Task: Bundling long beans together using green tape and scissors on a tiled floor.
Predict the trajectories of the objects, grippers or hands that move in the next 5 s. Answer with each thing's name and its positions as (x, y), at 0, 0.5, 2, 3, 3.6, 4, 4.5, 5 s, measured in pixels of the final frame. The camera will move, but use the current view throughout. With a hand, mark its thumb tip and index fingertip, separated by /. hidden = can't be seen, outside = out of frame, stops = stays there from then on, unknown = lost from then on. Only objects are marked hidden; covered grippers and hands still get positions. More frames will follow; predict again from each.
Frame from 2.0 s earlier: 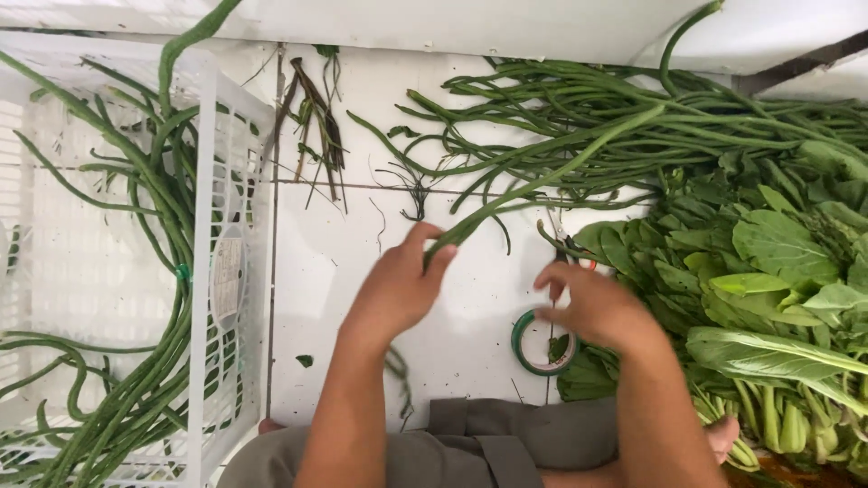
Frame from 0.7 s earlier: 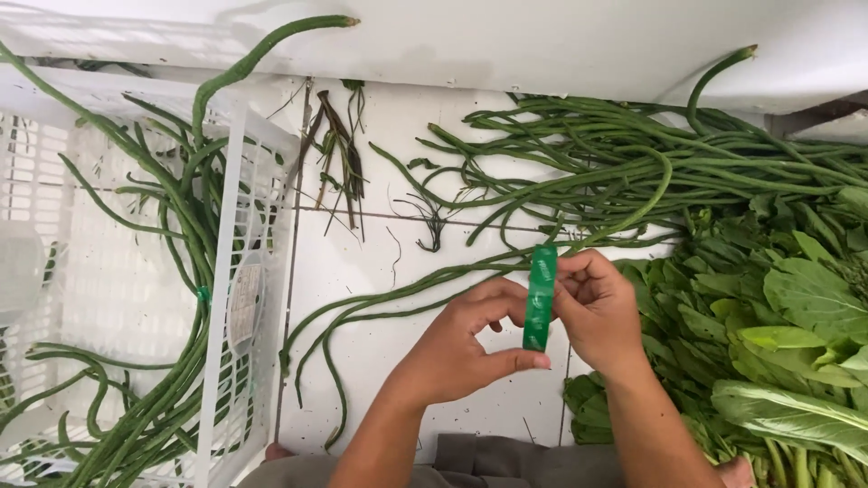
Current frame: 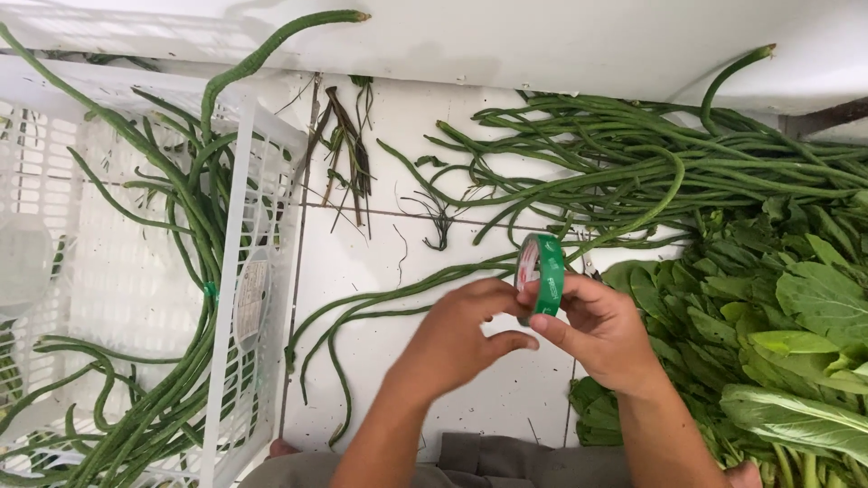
roll of green tape: (540, 278) (503, 289) (495, 299) (547, 342) (549, 346) (548, 342) (512, 276) (506, 301)
left hand: (532, 343)/(520, 323) (522, 355)/(500, 237) (510, 338)/(507, 266) (517, 364)/(528, 367) (524, 369)/(532, 372) (526, 366)/(526, 372) (503, 286)/(514, 293) (486, 315)/(502, 276)
right hand: (531, 326)/(527, 295) (513, 354)/(505, 338) (509, 365)/(502, 349) (557, 358)/(536, 337) (562, 364)/(537, 346) (558, 355)/(529, 339) (507, 333)/(511, 315) (526, 341)/(516, 328)

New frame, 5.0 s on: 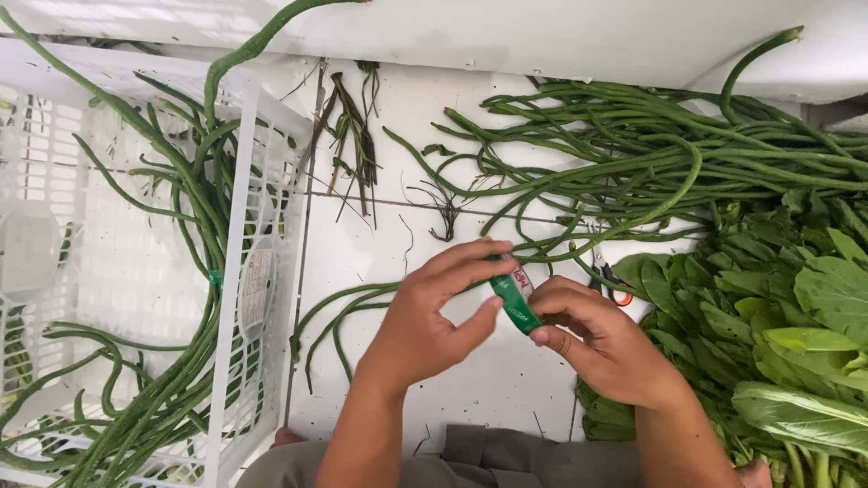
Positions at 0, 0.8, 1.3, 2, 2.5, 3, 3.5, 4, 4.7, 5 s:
roll of green tape: (515, 296) (514, 306) (515, 307) (513, 314) (511, 301) (522, 280) (522, 278) (517, 293) (500, 340) (496, 346)
left hand: (495, 310)/(512, 269) (483, 331)/(494, 313) (489, 333)/(491, 317) (476, 329)/(486, 322) (489, 317)/(486, 298) (493, 306)/(494, 285) (489, 295)/(491, 285) (484, 307)/(480, 296) (469, 307)/(463, 320) (476, 308)/(466, 316)
right hand: (536, 336)/(526, 323) (537, 337)/(523, 325) (537, 338)/(525, 327) (529, 346)/(521, 333) (532, 343)/(523, 328) (530, 333)/(527, 320) (523, 328)/(522, 316) (520, 342)/(517, 329) (512, 380)/(511, 375) (504, 385)/(506, 382)

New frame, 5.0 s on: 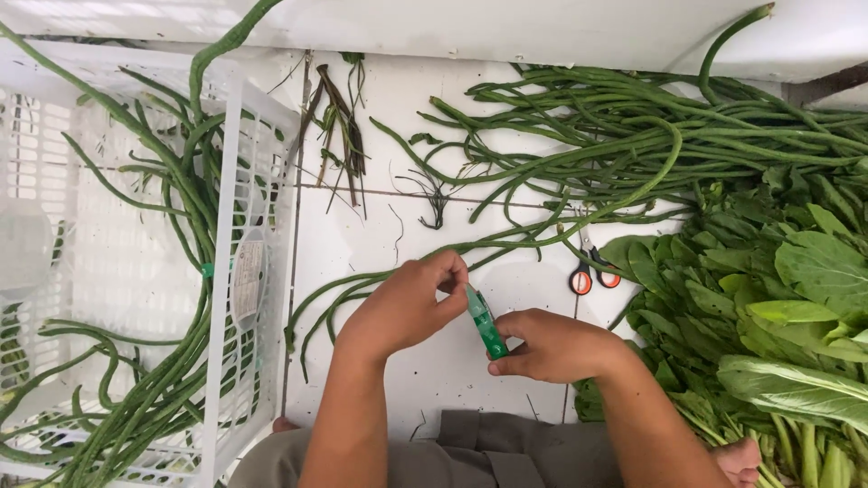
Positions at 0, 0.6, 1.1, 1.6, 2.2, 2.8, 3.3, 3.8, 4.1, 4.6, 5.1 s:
roll of green tape: (487, 327) (494, 330) (503, 313) (521, 318) (516, 328) (502, 322) (500, 320) (499, 323) (482, 334) (469, 343) (459, 362)
black and orange scissors: (590, 260) (590, 260) (585, 259) (586, 277) (589, 306) (521, 320) (522, 323) (515, 325) (507, 328) (514, 327) (519, 349)
left hand: (466, 288)/(456, 297) (474, 292)/(465, 298) (487, 311)/(478, 312) (493, 316)/(475, 320) (491, 321)/(467, 325) (464, 293)/(468, 286) (457, 296)/(471, 302) (466, 297)/(470, 291) (462, 286)/(461, 279) (455, 289)/(454, 282) (467, 305)/(467, 296)
right hand: (496, 366)/(498, 363) (498, 378)/(494, 348) (578, 295)/(580, 275) (591, 296)/(605, 264) (572, 353)/(587, 295) (508, 350)/(516, 307) (506, 351)/(517, 314) (504, 353)/(513, 318) (493, 358)/(498, 320) (517, 364)/(521, 313) (539, 380)/(536, 341)

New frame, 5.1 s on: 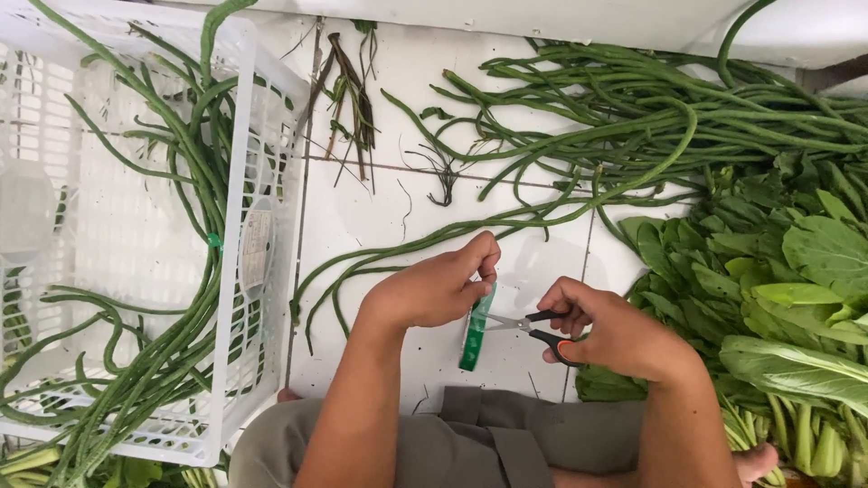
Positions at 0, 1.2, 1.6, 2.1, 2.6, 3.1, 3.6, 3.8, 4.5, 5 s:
roll of green tape: (473, 339) (495, 317) (475, 306) (487, 325) (478, 301) (475, 314) (485, 298) (491, 299) (515, 330) (515, 330)
black and orange scissors: (534, 327) (523, 321) (542, 317) (540, 316) (532, 313) (531, 306) (530, 302) (535, 297) (576, 329) (591, 264)
left hand: (483, 282)/(483, 273) (479, 267)/(479, 266) (484, 276)/(483, 274) (484, 279)/(485, 279) (484, 274)/(483, 273) (491, 270)/(487, 273) (497, 263)/(492, 268) (498, 260)/(493, 267) (487, 266)/(495, 257) (488, 251)/(493, 239)
right hand: (550, 359)/(549, 321) (514, 354)/(519, 306) (553, 355)/(559, 311) (548, 352)/(553, 315) (546, 348)/(544, 313) (553, 340)/(545, 303) (555, 337)/(537, 295) (563, 333)/(541, 292) (604, 359)/(573, 316) (598, 292)/(607, 273)

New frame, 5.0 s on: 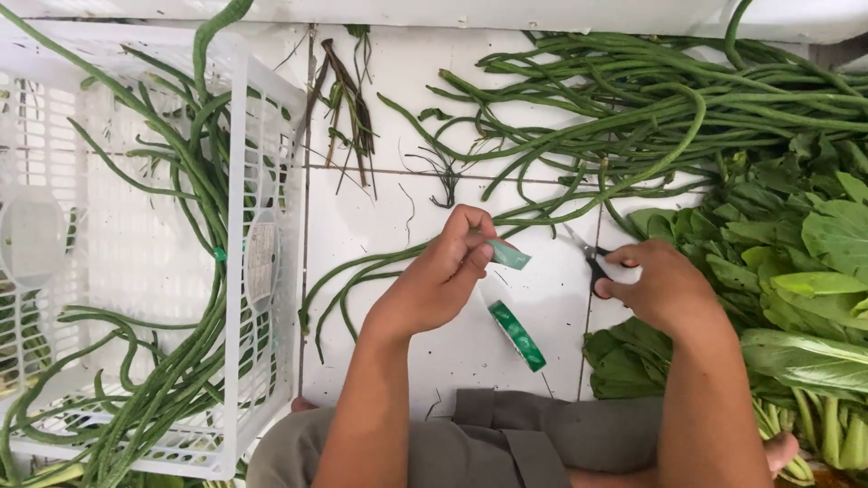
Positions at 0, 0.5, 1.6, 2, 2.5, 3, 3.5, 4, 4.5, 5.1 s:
small bunch of long beans: (494, 224) (494, 224) (482, 252) (489, 244) (476, 237) (504, 252) (498, 258) (533, 311) (533, 275) (530, 288)
black and orange scissors: (594, 259) (617, 259) stops
short strip of green tape: (506, 253) (518, 269) (579, 225) (574, 231) (545, 239) (542, 235) (562, 229) (552, 243) (536, 262) (525, 236)
left hand: (485, 252)/(489, 240) (492, 257)/(498, 252) (462, 262)/(461, 251) (465, 244)/(471, 259) (439, 206)/(461, 232) (476, 213)/(504, 243) (485, 230)/(509, 248) (504, 333)/(499, 341) (515, 279)/(509, 316) (535, 306)/(512, 330)
right hand: (603, 287)/(612, 267) (543, 282)/(537, 270) (589, 241)/(592, 239) (590, 249)/(590, 246) (557, 254)/(564, 253) (571, 242)/(565, 266) (584, 238)/(590, 260) (575, 248)/(576, 272) (557, 264)/(563, 288) (531, 251)/(539, 248)

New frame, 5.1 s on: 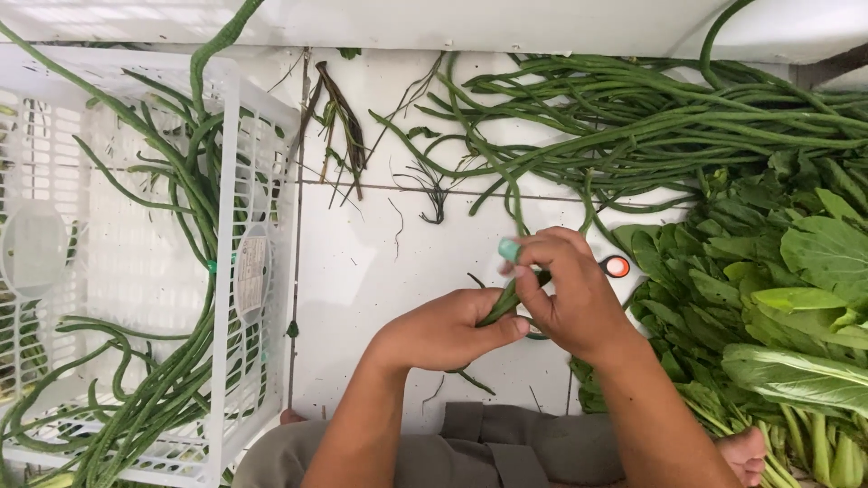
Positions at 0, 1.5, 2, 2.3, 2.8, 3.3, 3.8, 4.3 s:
small bunch of long beans: (505, 301) (500, 276) (497, 278) (498, 275) (490, 247) (501, 250) (506, 259) (511, 275)
short strip of green tape: (510, 251) (500, 267) (503, 268) (503, 267) (496, 252) (504, 254) (506, 259) (511, 276)
left hand: (519, 319)/(496, 343) (505, 283)/(505, 301) (497, 262)/(506, 288) (491, 252)/(507, 284) (470, 240)/(493, 270) (482, 244)/(489, 291) (487, 252)/(497, 302) (509, 262)/(514, 307)
right hand: (516, 265)/(523, 263) (516, 272)/(521, 294) (518, 281)/(520, 297) (515, 282)/(516, 297) (519, 283)/(510, 279) (516, 270)/(518, 279) (508, 271)/(504, 281) (502, 258)/(508, 274)

